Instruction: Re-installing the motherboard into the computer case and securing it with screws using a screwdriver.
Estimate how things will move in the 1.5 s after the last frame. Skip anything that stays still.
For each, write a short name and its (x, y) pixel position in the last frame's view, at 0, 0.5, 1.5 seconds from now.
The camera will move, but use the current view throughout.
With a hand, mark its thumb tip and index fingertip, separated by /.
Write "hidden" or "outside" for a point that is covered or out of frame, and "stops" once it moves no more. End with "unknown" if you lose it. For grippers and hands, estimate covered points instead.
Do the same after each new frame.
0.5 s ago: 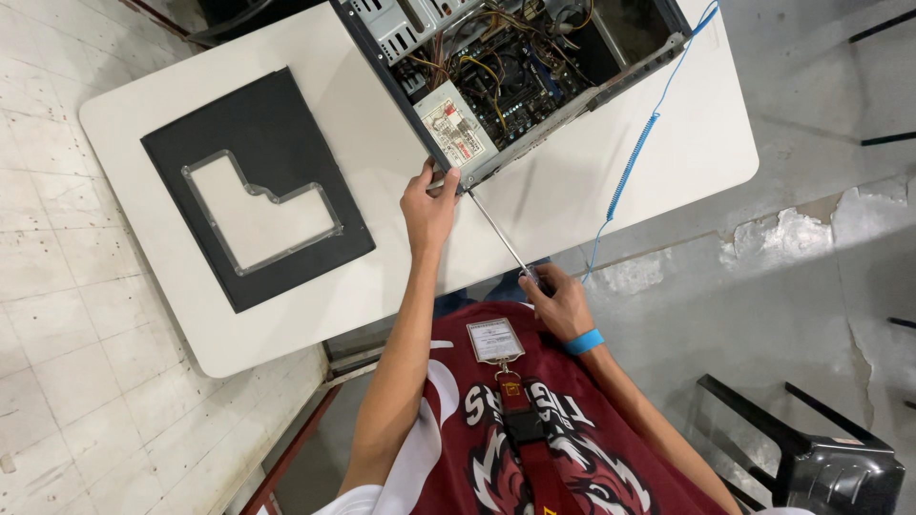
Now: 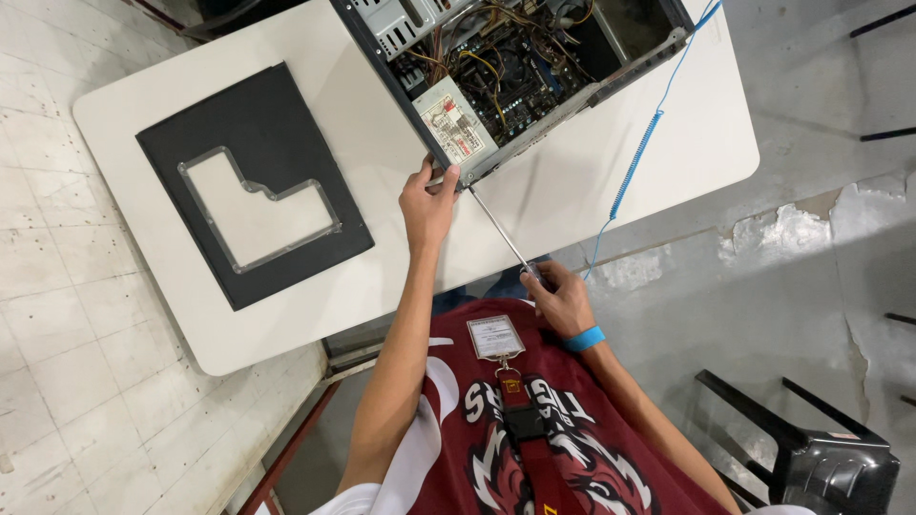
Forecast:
left hand: (462, 175)/(437, 164) (459, 187)/(450, 193) (506, 229)/(518, 234)
right hand: (527, 284)/(532, 280) (513, 285)/(510, 287) (535, 290)/(531, 294)

